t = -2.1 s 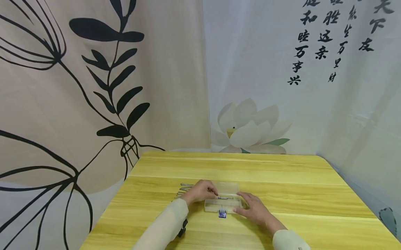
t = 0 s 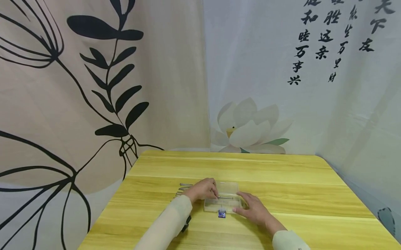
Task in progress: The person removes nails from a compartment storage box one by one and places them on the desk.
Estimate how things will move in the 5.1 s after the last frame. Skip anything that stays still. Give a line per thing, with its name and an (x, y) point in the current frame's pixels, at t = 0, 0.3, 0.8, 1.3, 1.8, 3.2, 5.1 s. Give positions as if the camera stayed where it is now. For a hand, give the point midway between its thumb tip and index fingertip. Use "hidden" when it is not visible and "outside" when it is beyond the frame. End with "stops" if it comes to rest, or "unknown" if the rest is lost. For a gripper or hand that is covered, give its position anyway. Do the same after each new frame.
metal nail: (222, 199) (223, 198) (223, 198) (222, 194) (211, 183) (185, 184) (176, 209)
left hand: (214, 199) (214, 199) (214, 199) (213, 193) (204, 183) (178, 187) (168, 208)

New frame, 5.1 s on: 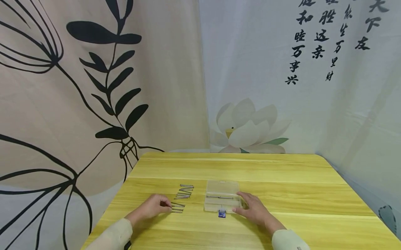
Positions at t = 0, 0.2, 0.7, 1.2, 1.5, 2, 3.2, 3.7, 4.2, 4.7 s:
left hand: (168, 209) (169, 207) (180, 196) (201, 186) (212, 186) (220, 194) (221, 198) stops

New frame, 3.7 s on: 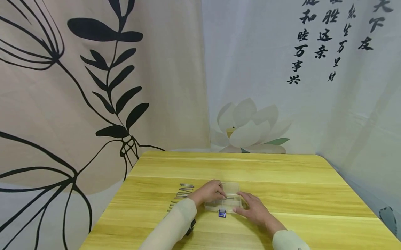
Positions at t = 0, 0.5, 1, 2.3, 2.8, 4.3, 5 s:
metal nail: (228, 199) (229, 200) (228, 199) (225, 194) (218, 187) (189, 185) (181, 193)
left hand: (222, 198) (222, 199) (222, 199) (217, 193) (212, 187) (183, 183) (174, 193)

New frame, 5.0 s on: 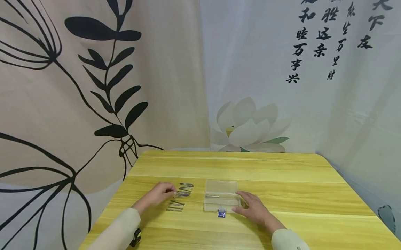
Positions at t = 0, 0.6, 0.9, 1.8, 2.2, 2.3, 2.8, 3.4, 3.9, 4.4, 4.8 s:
metal nail: (180, 192) (177, 203) (175, 207) (174, 211) (174, 211) (174, 211) (174, 211) (174, 211) hidden hidden hidden
left hand: (173, 193) (168, 204) (168, 208) (168, 211) (168, 206) (169, 205) (181, 194) (201, 185) (208, 189) (209, 193) (209, 195)

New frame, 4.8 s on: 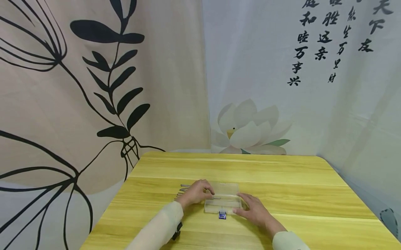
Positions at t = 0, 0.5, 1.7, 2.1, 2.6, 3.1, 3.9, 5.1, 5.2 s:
metal nail: (214, 199) (214, 199) (215, 198) (215, 199) (215, 200) (216, 199) (215, 192) (195, 185) (194, 186)
left hand: (210, 196) (211, 198) (210, 198) (211, 199) (213, 200) (213, 201) (211, 192) (192, 186) (190, 187)

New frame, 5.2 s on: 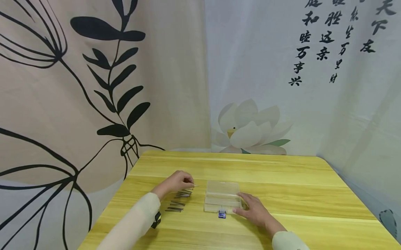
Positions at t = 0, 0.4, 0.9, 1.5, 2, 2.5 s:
metal nail: (194, 185) (187, 190) (178, 201) (175, 211) (174, 214) hidden
left hand: (190, 186) (182, 191) (174, 201) (170, 211) (170, 213) unknown

